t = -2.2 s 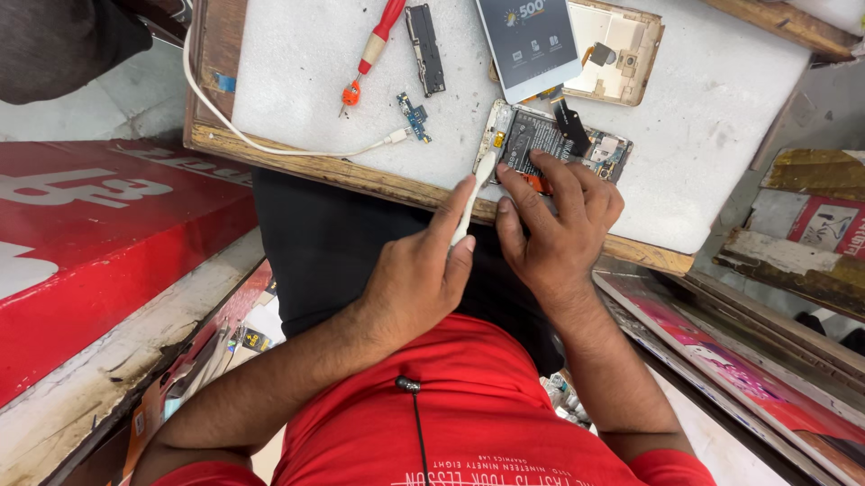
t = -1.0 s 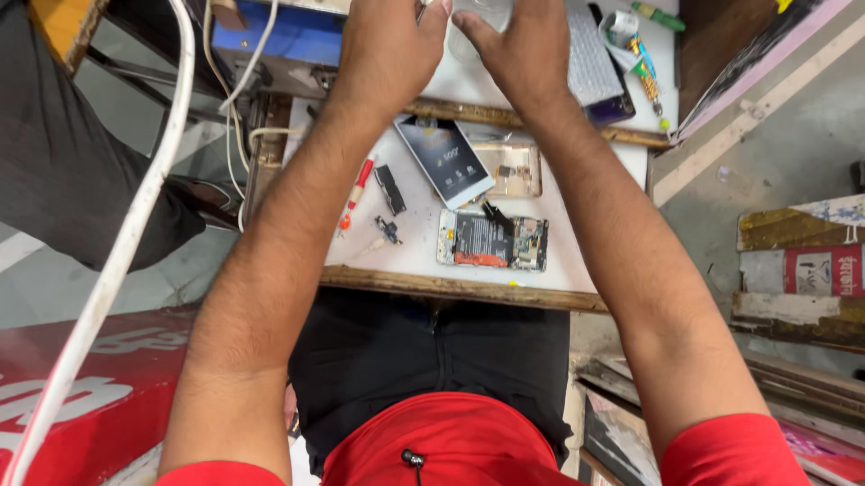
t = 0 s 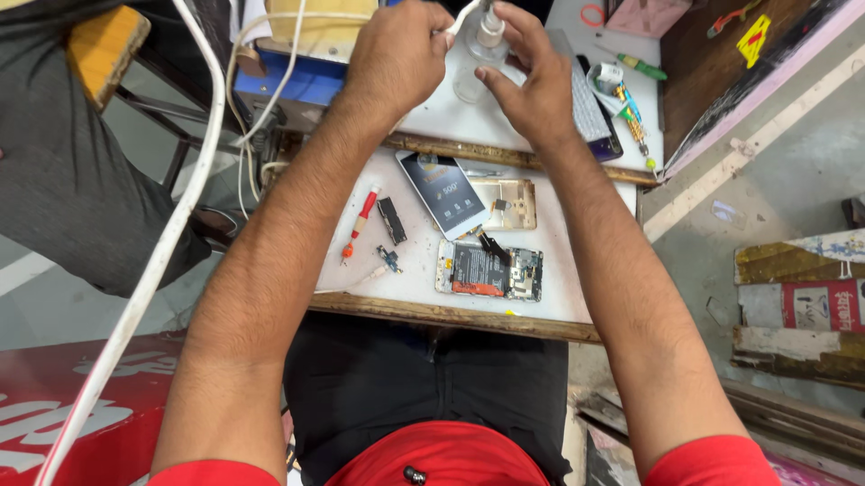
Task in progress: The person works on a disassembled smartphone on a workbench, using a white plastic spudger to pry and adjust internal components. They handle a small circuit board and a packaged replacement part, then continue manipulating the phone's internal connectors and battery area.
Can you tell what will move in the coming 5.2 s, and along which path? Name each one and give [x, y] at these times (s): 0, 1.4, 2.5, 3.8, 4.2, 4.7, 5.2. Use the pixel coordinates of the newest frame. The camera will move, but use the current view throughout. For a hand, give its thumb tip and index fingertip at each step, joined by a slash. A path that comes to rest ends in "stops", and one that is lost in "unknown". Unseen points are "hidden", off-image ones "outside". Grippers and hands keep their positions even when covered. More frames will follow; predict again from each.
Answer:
white toothbrush: [453, 27] [435, 336] [443, 336] [302, 263] [297, 279] stops
small blue circuit board: [388, 258] [388, 258] [388, 258] [388, 258] [388, 258] [399, 306] [412, 305]
left hand: [456, 30]/[454, 23] [432, 386]/[426, 336] [445, 393]/[438, 343] [316, 298]/[301, 270] [406, 313]/[376, 277] [409, 317]/[395, 280] [410, 309]/[412, 296]
right hand: [478, 71]/[503, 4] [464, 330]/[453, 317] [480, 332]/[459, 314] [555, 334]/[538, 326] [565, 329]/[553, 317] [526, 349]/[519, 341] [528, 346]/[521, 327]

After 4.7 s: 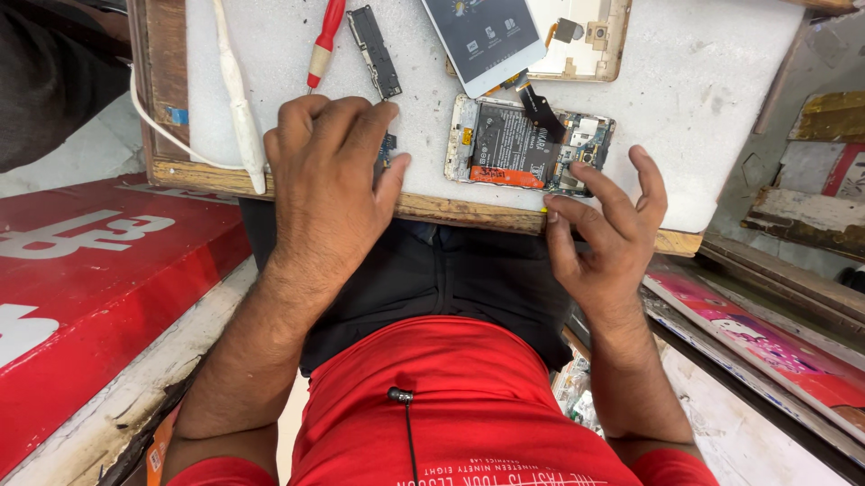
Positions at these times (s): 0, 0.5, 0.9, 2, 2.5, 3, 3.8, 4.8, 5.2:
small blue circuit board: [388, 146] [417, 145] [442, 144] [448, 134] [446, 132] [451, 138] stops
left hand: [406, 163]/[384, 106] [407, 152]/[410, 131] [445, 156]/[445, 124] [448, 146]/[447, 114] [446, 147]/[444, 111] [449, 149]/[450, 111] [447, 149]/[446, 118] [447, 152]/[448, 121] [450, 153]/[447, 125]
right hand: [561, 211]/[554, 201] [564, 207]/[560, 183] [496, 202]/[483, 178] [470, 199]/[460, 173] [476, 197]/[466, 170] [477, 196]/[463, 169] [477, 192]/[458, 165] [478, 192]/[463, 161] [483, 185]/[465, 165]

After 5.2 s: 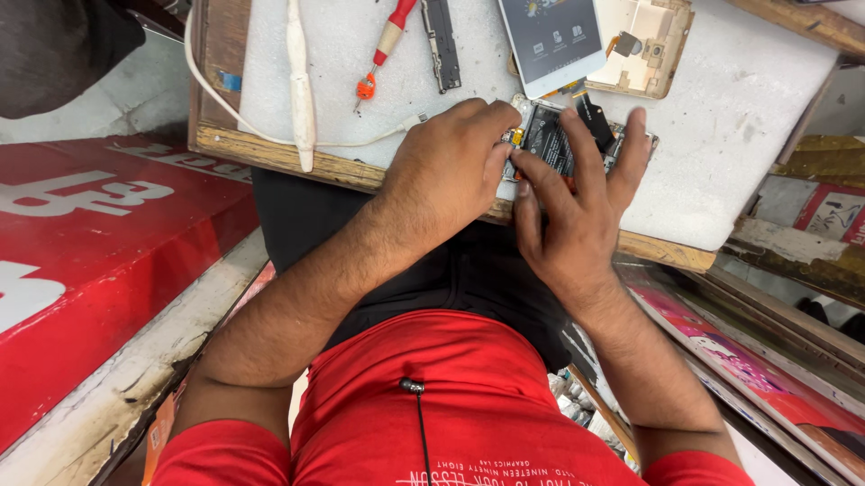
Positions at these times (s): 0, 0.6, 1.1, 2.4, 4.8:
small blue circuit board: [508, 139] [506, 122] [513, 128] [510, 121] [510, 121]
white USB cable: [253, 130] [253, 130] [253, 130] [247, 57] outside
left hand: [509, 148]/[511, 120] [512, 132]/[508, 102] [523, 133]/[517, 108] [464, 137]/[485, 101] outside
right hand: [531, 185]/[518, 162] [648, 211]/[640, 190] [599, 214]/[600, 188] [468, 223]/[494, 157] [469, 219]/[495, 151]

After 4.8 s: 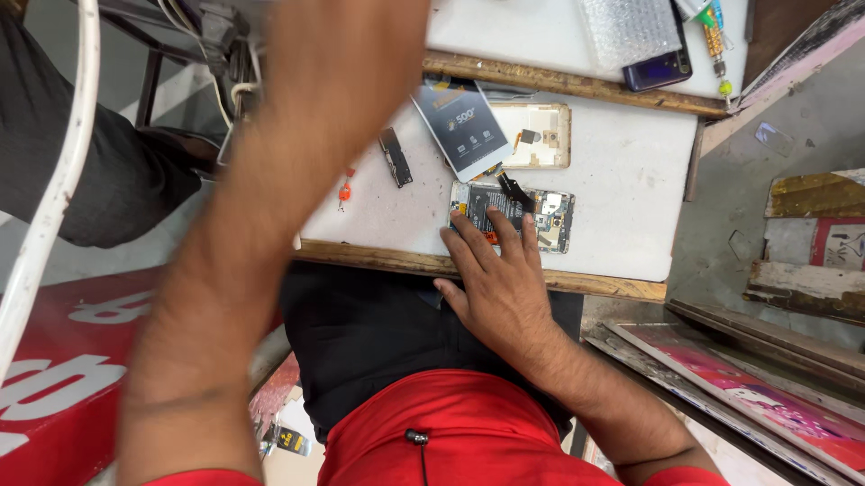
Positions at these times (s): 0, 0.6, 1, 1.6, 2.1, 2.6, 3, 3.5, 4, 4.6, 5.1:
white USB cable: [223, 108] [235, 153] [241, 150] [242, 155] [250, 155] [254, 156] [263, 152] [269, 152] [266, 153] stops
left hand: [429, 30]/outside [429, 216]/[433, 200] [419, 218]/[432, 196] [427, 215]/[438, 199] [443, 222]/[452, 199] [445, 242]/[455, 209] [446, 256]/[457, 209] [472, 217]/[457, 212] [470, 222]/[457, 203] [457, 239]/[460, 217] [461, 250]/[468, 221]
right hand: [439, 283]/[448, 229] [441, 290]/[446, 229] [442, 292]/[448, 230] [439, 294]/[447, 232] [439, 297]/[449, 233] [464, 294]/[464, 245] [574, 257]/[570, 238] [566, 256]/[567, 235] stops

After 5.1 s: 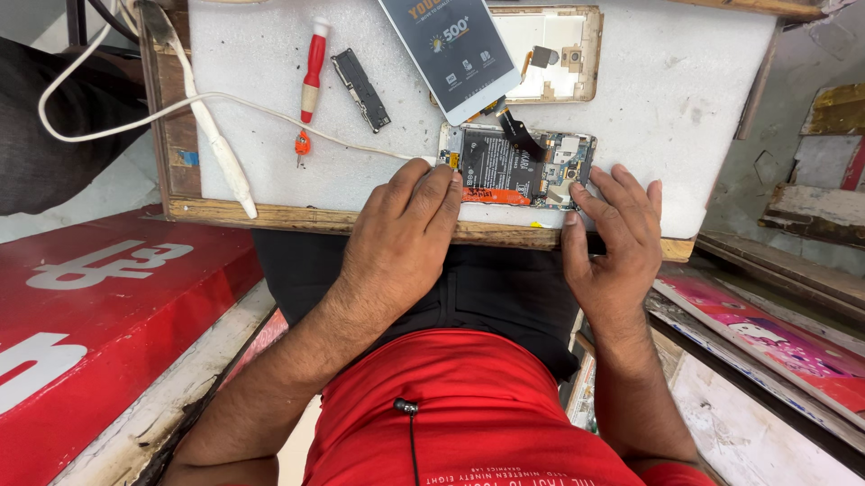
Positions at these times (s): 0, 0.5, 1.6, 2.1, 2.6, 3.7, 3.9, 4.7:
right hand: [571, 213]/[570, 191] [570, 216]/[574, 191] [545, 228]/[549, 200] [540, 230]/[550, 198] [528, 238]/[541, 192] [513, 242]/[543, 195] [515, 236]/[541, 192] [530, 225]/[543, 193]

